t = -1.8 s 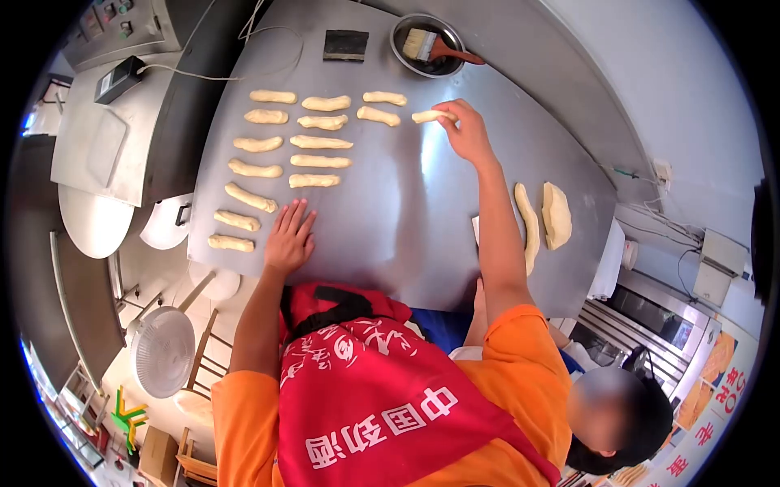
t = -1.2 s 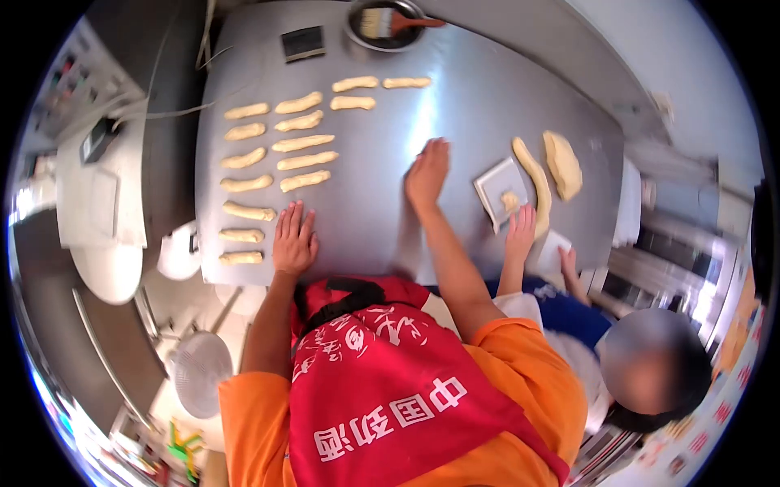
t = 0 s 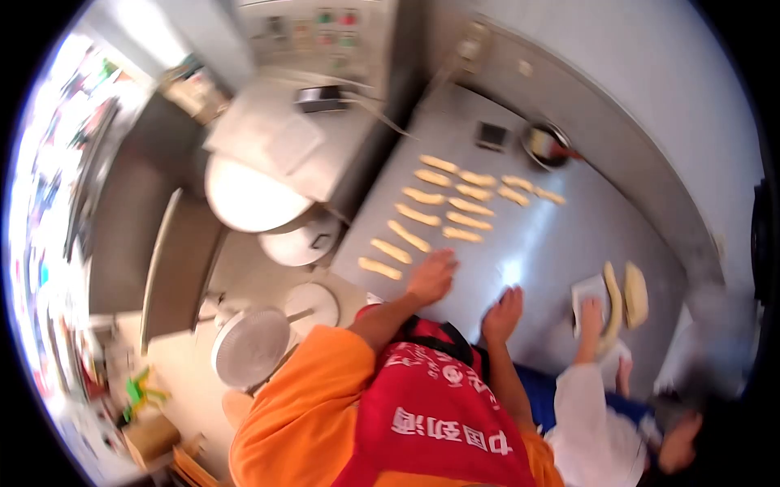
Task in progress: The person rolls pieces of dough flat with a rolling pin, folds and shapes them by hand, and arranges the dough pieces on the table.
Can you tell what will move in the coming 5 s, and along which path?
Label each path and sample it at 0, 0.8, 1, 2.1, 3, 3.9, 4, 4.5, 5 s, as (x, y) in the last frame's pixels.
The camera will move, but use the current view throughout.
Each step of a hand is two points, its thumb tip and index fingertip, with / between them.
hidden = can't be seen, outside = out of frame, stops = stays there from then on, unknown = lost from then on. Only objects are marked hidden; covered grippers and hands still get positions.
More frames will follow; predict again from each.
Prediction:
small dough piece: (599, 306) (599, 306) (599, 306) (552, 296) (542, 283) (521, 265) (521, 274) (554, 232) (579, 203)
right hand: (497, 303)/(510, 288) (501, 301)/(514, 289) (501, 301)/(515, 290) (548, 295)/(552, 290) (520, 254)/(545, 246) (515, 270)/(535, 257) (511, 282)/(536, 268) (556, 235)/(558, 231) (572, 210)/(587, 195)

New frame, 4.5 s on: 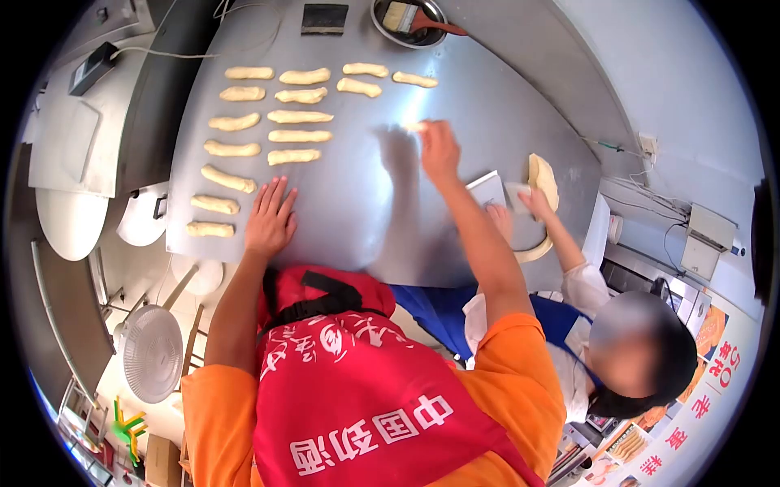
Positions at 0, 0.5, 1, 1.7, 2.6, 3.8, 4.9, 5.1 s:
small dough piece: (417, 128) (454, 85) (463, 88) stops
wooden rolling pin: hidden hidden hidden hidden (279, 241) (242, 145) (368, 178) (375, 243)
left hand: (290, 215)/(293, 189) (292, 222)/(295, 193) (243, 181)/(255, 163) unknown
right hand: (419, 132)/(421, 127) (444, 94)/(464, 76) (353, 209)/(362, 190) (354, 208)/(363, 190) (320, 247)/(333, 245) (385, 21)/(398, 9) (391, 153)/(370, 182) (471, 169)/(448, 189)

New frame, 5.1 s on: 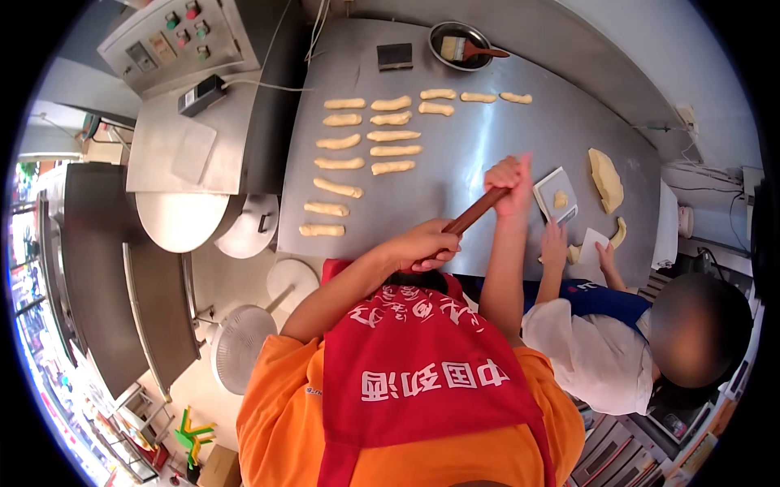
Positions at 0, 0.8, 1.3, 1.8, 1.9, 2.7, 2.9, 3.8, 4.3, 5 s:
wooden rolling pin: (469, 217) (441, 190) (446, 196) (485, 220) (482, 226) (494, 266) (488, 279) (479, 269) (478, 224) (466, 251)
pale dough strip: (322, 230) (322, 230) (322, 230) (328, 229) (329, 227) (449, 212) (449, 215) (449, 219) (447, 216) (438, 219)
left hand: (455, 249)/(453, 245) (408, 232)/(402, 220) (416, 253)/(407, 240) (329, 243)/(327, 222) (329, 238)/(329, 223) (451, 231)/(447, 198) (450, 235)/(438, 196) (452, 215)/(449, 192) (446, 197)/(445, 187) (424, 250)/(422, 217)
right hand: (533, 153)/(519, 172) (431, 164)/(432, 183) (448, 170)/(442, 203) (469, 205)/(478, 223) (465, 215)/(473, 232) (479, 260)/(478, 263) (474, 265)/(473, 267) (457, 267)/(459, 262) (460, 231)/(469, 220) (451, 259)/(456, 259)

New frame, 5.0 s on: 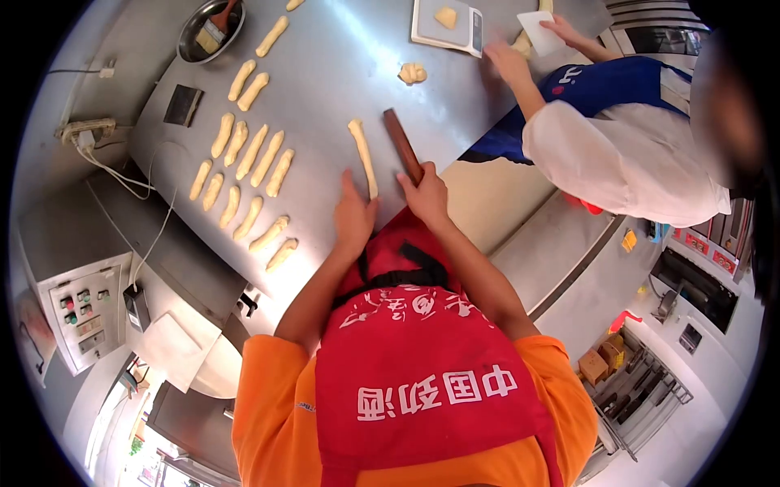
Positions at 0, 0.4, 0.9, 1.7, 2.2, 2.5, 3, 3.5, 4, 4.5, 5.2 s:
wooden rolling pin: (412, 164) (370, 161) (361, 91) (366, 143) (381, 220) (402, 184) (413, 90) stops
pale dough strip: (364, 158) (363, 148) (363, 148) (363, 148) (363, 148) (363, 148) (366, 160) (368, 175) (326, 79) (348, 123) (347, 123)
left hand: (378, 202)/(347, 177) (354, 179)/(335, 151) (342, 59)/(321, 38) (335, 117)/(324, 104) (363, 228)/(350, 202) (347, 225)/(329, 201) (348, 97)/(343, 92) (349, 149)/(347, 145) (288, 95)/(295, 78) (363, 200)/(356, 178) (341, 155)/(331, 141)
right hand: (408, 181)/(413, 175) (388, 160)/(395, 130) (379, 54)/(390, 30) (389, 114)/(396, 110) (398, 222)/(395, 196) (422, 201)/(424, 186) (360, 95)/(360, 91) (383, 141)/(384, 137) (347, 71)/(339, 69) (382, 195)/(377, 173) (383, 145)/(377, 127)

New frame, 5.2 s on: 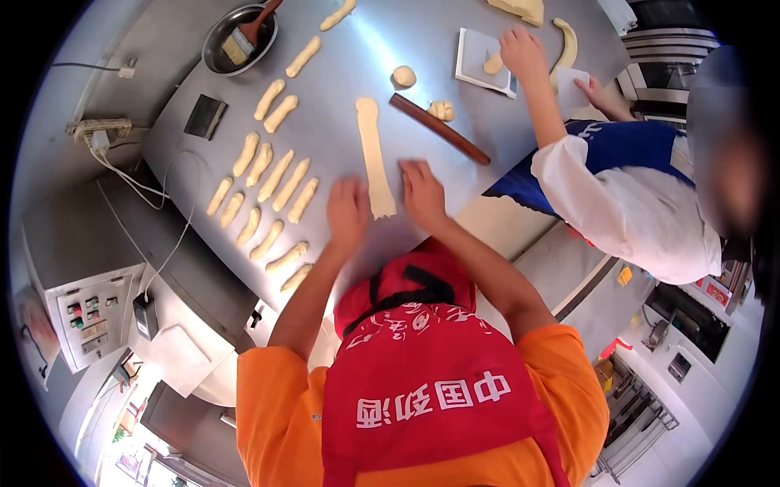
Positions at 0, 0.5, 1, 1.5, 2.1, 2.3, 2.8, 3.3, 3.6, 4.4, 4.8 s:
pale dough strip: (374, 158) (375, 162) (378, 166) (379, 179) (379, 189) (380, 192) (381, 207) (376, 217) (379, 228) outside outside
left hand: (365, 190)/(357, 174) (361, 121)/(362, 108) (364, 146)/(368, 127) (369, 165)/(372, 152) (368, 171)/(362, 167) (373, 170)/(370, 164) (375, 196)/(373, 191) (353, 197)/(352, 186) (351, 204)/(352, 187) stops
right hand: (407, 183)/(403, 165) (376, 120)/(371, 113) (381, 145)/(371, 128) (389, 168)/(379, 157) (395, 179)/(393, 174) (390, 173)/(388, 169) (387, 199)/(389, 196) (379, 223)/(368, 200) (384, 235)/(374, 211) outside (383, 70)/(403, 61)

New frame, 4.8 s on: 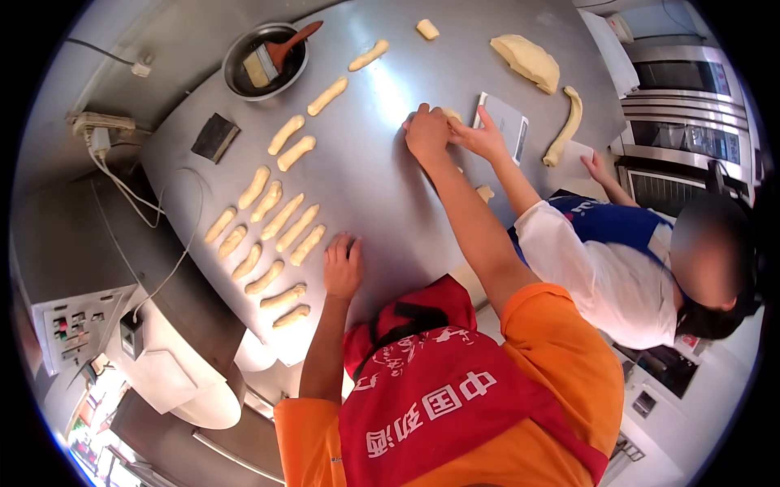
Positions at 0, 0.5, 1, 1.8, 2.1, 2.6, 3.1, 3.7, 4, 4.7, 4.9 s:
small dough piece: (412, 123) (398, 247) (391, 191) (371, 170) (384, 215) (377, 132) (390, 79) stops
small dough piece: (447, 119) (447, 119) (447, 119) (447, 119) (447, 119) (447, 119) (447, 119) (412, 261) (376, 195) (402, 256) (399, 238)
left hand: (356, 253)/(359, 239) (357, 258)/(359, 241) (357, 267)/(357, 248) stops
right hand: (402, 124)/(422, 117) (388, 267)/(380, 244) (341, 173)/(361, 130) (341, 145)/(358, 105) (374, 244)/(385, 206) (386, 129)/(378, 127) (438, 101)/(443, 84) (409, 287)/(411, 257) (352, 159)/(372, 121) (410, 259)/(399, 243) (405, 235)/(397, 229)

